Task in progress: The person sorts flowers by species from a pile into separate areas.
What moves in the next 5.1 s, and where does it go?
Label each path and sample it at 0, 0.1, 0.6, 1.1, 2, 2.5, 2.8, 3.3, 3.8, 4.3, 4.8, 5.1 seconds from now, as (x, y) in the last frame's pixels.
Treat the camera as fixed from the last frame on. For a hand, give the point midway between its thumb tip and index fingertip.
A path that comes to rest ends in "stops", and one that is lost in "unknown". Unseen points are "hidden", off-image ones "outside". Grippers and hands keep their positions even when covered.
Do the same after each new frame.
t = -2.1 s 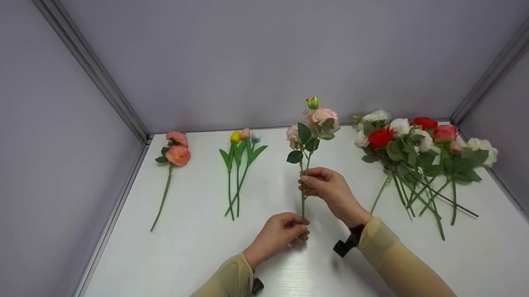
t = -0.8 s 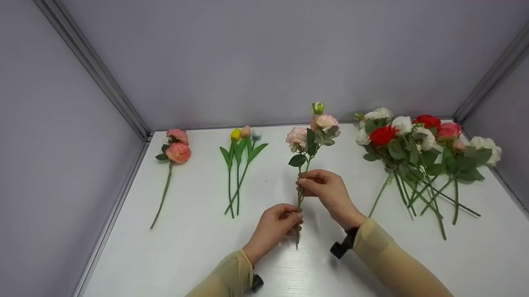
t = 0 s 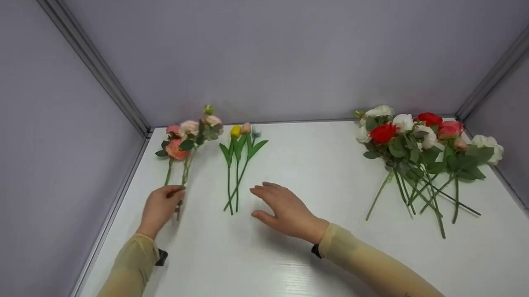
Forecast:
pink peony sprig with bud: (189, 157) (177, 157) (175, 160) stops
white rose: (417, 160) (417, 160) (417, 160) (417, 160) (417, 160) (419, 161) (421, 162) (436, 149) (352, 150) (314, 154) (309, 153) (307, 154)
left hand: (188, 188) (175, 188) (166, 190) (167, 181) (341, 233) (386, 246) unknown
right hand: (253, 199) (245, 204) (234, 212) (251, 206) (413, 160) (427, 170) (427, 173) (434, 158) (349, 160) (310, 167) (303, 175) (302, 176)

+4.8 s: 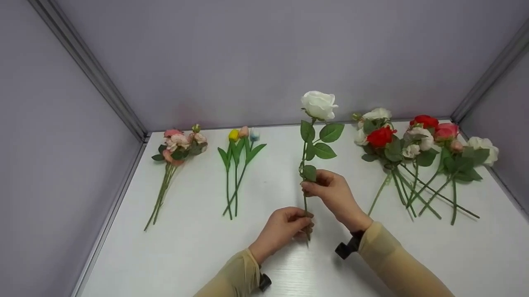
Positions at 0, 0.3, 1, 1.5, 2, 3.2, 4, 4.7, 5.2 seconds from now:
red rose: (407, 168) (407, 168) (407, 168) (407, 168) (407, 168) (407, 168) (407, 171) (409, 173) (402, 153)
right hand: (302, 179) (301, 180) (307, 173) (309, 175) (312, 174) (412, 177) (398, 178) (417, 178) (402, 157)

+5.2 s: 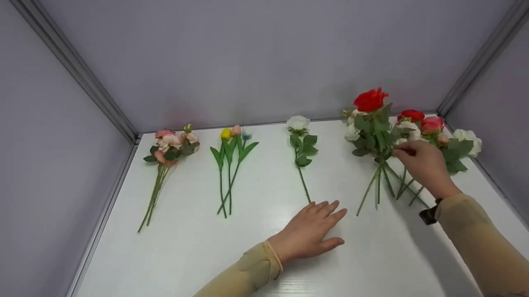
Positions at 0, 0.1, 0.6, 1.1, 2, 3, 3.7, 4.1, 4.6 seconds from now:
red rose: (390, 146) (381, 142) (302, 142) (296, 151) (299, 152) (319, 159) stops
left hand: (344, 222) (338, 213) (310, 202) (302, 211) (302, 211) unknown
right hand: (390, 150) (375, 147) (305, 155) (296, 166) (299, 173) (320, 169) (330, 162) (369, 153) (381, 161)

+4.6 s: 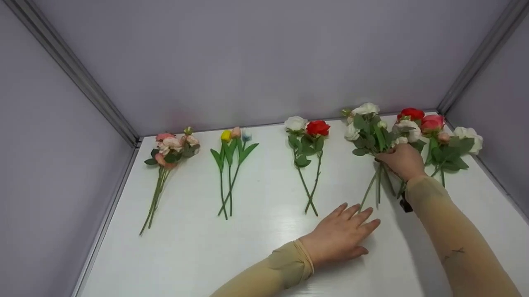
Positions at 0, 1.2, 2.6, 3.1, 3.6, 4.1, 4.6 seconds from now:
white tulip: (380, 159) (317, 159) (298, 172) (288, 165) (241, 166) stops
left hand: (371, 234) (316, 209) (301, 220) (286, 210) (246, 195) (243, 192) (247, 188)
right hand: (381, 160) (318, 172) (297, 182) (287, 175) (274, 181) (274, 188) (285, 185)

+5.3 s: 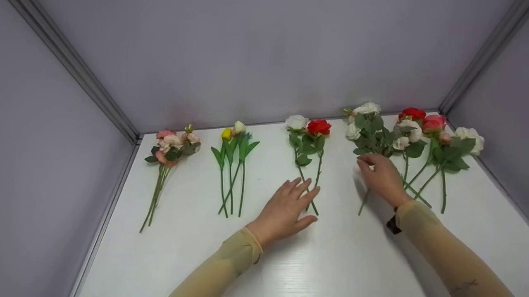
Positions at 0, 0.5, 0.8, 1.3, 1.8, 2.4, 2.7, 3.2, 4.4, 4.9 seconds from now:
large white rose: (448, 161) (448, 161) (447, 159) (442, 158) (368, 139) (311, 160) (305, 164) (302, 172) (314, 156) (316, 157)
left hand: (318, 201) (366, 241) unknown
right hand: (358, 159) (432, 169) (431, 176) (426, 166) (360, 157) (310, 181) (306, 181) (302, 189) (318, 166) (320, 165)

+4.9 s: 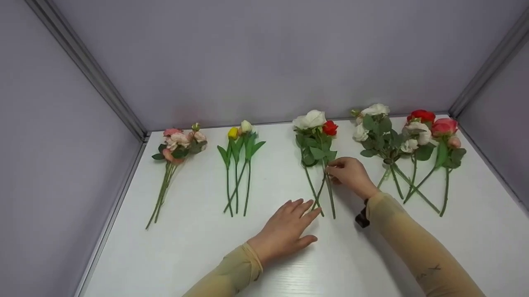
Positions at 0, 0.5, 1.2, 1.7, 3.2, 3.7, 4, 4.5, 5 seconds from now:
pale blush-white peony sprig: (401, 153) (401, 153) (401, 153) (401, 155) (324, 148) (323, 153) (323, 154) (320, 153) (318, 154)
right hand: (327, 166) (369, 156) (392, 166) (385, 169) (323, 164) (321, 166) (325, 167) (318, 176) (317, 178)

